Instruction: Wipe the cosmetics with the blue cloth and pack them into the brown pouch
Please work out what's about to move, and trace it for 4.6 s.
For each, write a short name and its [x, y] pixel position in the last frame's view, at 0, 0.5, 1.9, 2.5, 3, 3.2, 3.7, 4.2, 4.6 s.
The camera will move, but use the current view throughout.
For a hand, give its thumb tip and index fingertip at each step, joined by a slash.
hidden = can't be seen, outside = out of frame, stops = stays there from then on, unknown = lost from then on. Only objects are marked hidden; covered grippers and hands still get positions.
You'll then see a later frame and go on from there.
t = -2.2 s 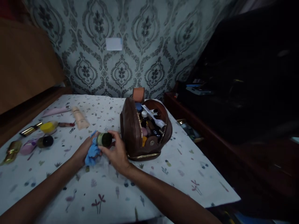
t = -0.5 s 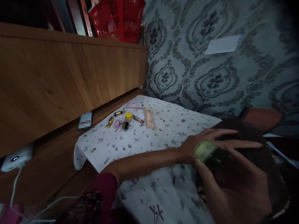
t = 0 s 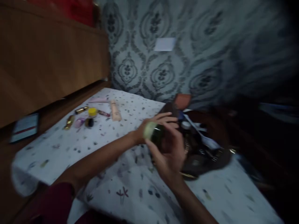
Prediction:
blue cloth: hidden [159, 134] [159, 132] [159, 131] [157, 129] [160, 130] [128, 120] [117, 122] [114, 121]
green jar with dark lid: [154, 133] [187, 123] [178, 122] [178, 125] [181, 125] [181, 125] [181, 125] [181, 125] hidden
left hand: [170, 134]/[179, 132] [163, 131]/[168, 127] [157, 129]/[172, 129] [158, 129]/[173, 126] [156, 127]/[170, 124] [159, 127]/[173, 125] [125, 121]/[131, 116] [117, 116]/[119, 112] [115, 115]/[117, 112]
right hand: [148, 137]/[160, 123] [184, 126]/[190, 113] [180, 128]/[179, 119] [181, 128]/[181, 122] [201, 170]/[205, 179] [195, 173]/[196, 176] [193, 155]/[189, 155] [149, 152]/[145, 157] [131, 155]/[127, 159]

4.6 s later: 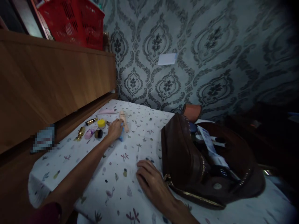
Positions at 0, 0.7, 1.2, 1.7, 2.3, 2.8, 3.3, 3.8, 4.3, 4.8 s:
blue cloth: [121, 133] hidden hidden [122, 122] [120, 129] [116, 125] [130, 131] [126, 138] [116, 133] [117, 144]
pink tube with silver cap: [107, 112] [107, 112] [100, 113] hidden hidden hidden hidden [126, 143] [122, 139] [130, 148]
beige cosmetic tube: [124, 121] [124, 121] [124, 121] [128, 121] [133, 122] [138, 123] stops
left hand: [121, 126]/[124, 123] [118, 115]/[117, 111] [117, 114]/[117, 112] [122, 122]/[123, 119] [121, 127]/[129, 123] [130, 129]/[133, 129] [134, 133]/[131, 130] [131, 139]/[126, 138] [123, 151]/[122, 133] [126, 157]/[125, 147]
right hand: [139, 172]/[135, 175] [140, 171]/[138, 176] [140, 171]/[137, 176] [139, 171]/[137, 175] [139, 171]/[137, 176] [139, 171]/[138, 176] [139, 171]/[137, 175] [139, 171]/[137, 176] [140, 171]/[137, 164] [135, 170]/[132, 162]

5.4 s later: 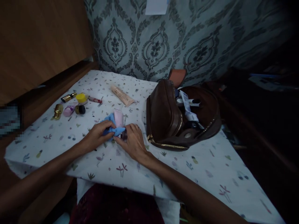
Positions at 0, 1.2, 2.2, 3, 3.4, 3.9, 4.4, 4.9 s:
blue cloth: [114, 125] [105, 112] [108, 109] [105, 111] [120, 122] [110, 114] [110, 118] [111, 118]
pink tube with silver cap: [119, 120] [114, 128] [119, 124] [121, 116] [120, 109] [122, 118] stops
left hand: [114, 131]/[116, 131] [100, 117]/[104, 115] [101, 115]/[108, 112] [104, 110]/[102, 105] [123, 117]/[124, 116] [112, 113]/[109, 106] [111, 109]/[109, 109] [111, 109]/[109, 109]
right hand: [114, 136]/[122, 132] [123, 138]/[120, 130] [127, 128]/[125, 125] [130, 124]/[129, 123] [128, 128]/[127, 120] [130, 125]/[131, 124] [130, 131]/[130, 123] [132, 126]/[135, 119]

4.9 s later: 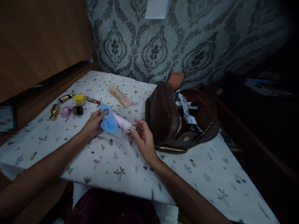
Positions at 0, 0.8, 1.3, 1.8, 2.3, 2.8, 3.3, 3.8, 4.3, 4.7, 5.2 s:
blue cloth: [109, 120] [108, 120] [108, 122] [125, 131] [114, 138] [127, 141] [144, 145] [173, 140] [166, 146] [169, 145] [171, 146]
pink tube with silver cap: [121, 122] [121, 123] [121, 125] [123, 111] [141, 122] [150, 133] [190, 151] [246, 164] [228, 110] [181, 97] [179, 94]
left hand: [109, 111]/[108, 111] [109, 111]/[108, 110] [110, 111]/[108, 110] [127, 132]/[130, 123] [117, 131]/[122, 127] unknown
right hand: [130, 129]/[134, 121] [133, 125]/[131, 123] [131, 126]/[128, 129] [128, 127]/[132, 118] [136, 122]/[134, 120] [145, 137]/[143, 123] [232, 161]/[213, 143] outside/[298, 166] [242, 107]/[231, 108] [184, 101]/[176, 100] [179, 101]/[173, 96]

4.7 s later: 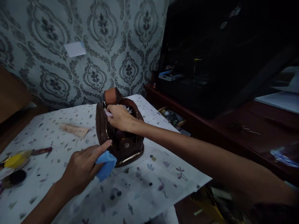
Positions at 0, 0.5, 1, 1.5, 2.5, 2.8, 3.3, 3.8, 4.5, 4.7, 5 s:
blue cloth: [106, 165] [106, 166] [106, 166] [107, 164] [94, 157] [83, 154] [80, 151] [61, 152] hidden hidden hidden
pink tube with silver cap: [108, 114] [107, 111] [107, 119] [111, 124] [110, 116] stops
small jar with yellow lid: [17, 161] [17, 161] [17, 161] [17, 161] [17, 161] [17, 161] [17, 161] [17, 161] [17, 161] [13, 162] [8, 163]
left hand: [103, 158]/[110, 142] [104, 157]/[111, 141] [102, 155]/[110, 141] [103, 156]/[110, 141] [91, 156]/[91, 137] [76, 154]/[86, 147] [78, 156]/[80, 154] [57, 154]/[58, 152] [33, 159]/[41, 153] [21, 162]/[25, 155] [21, 164]/[20, 156]
right hand: [111, 116]/[108, 116] [108, 118]/[105, 115] [104, 111]/[103, 115] [108, 110]/[107, 115] [78, 189]/[95, 189] [69, 184]/[82, 186] [65, 169]/[74, 177] [61, 173]/[74, 180] stops

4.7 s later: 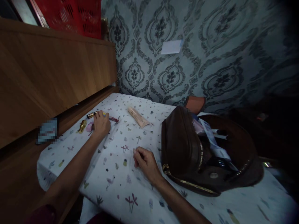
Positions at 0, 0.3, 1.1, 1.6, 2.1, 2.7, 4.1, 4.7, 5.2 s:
small jar with yellow lid: [101, 116] [99, 115] [121, 130] [141, 142] [140, 142] [140, 146] [142, 143] stops
left hand: [106, 119]/[108, 116] [105, 121]/[106, 115] [117, 127]/[122, 123] [137, 147]/[146, 140] [144, 146]/[142, 142] [139, 138]/[139, 137] [140, 137]/[142, 137] [146, 152]/[145, 141] [146, 149]/[138, 145]
right hand: [133, 149]/[136, 161] [133, 149]/[136, 161] [133, 149]/[136, 159] [139, 153]/[141, 137] [138, 154]/[139, 140] [137, 155]/[139, 138] [140, 147]/[144, 137] [145, 142]/[146, 142] [148, 141]/[145, 141]

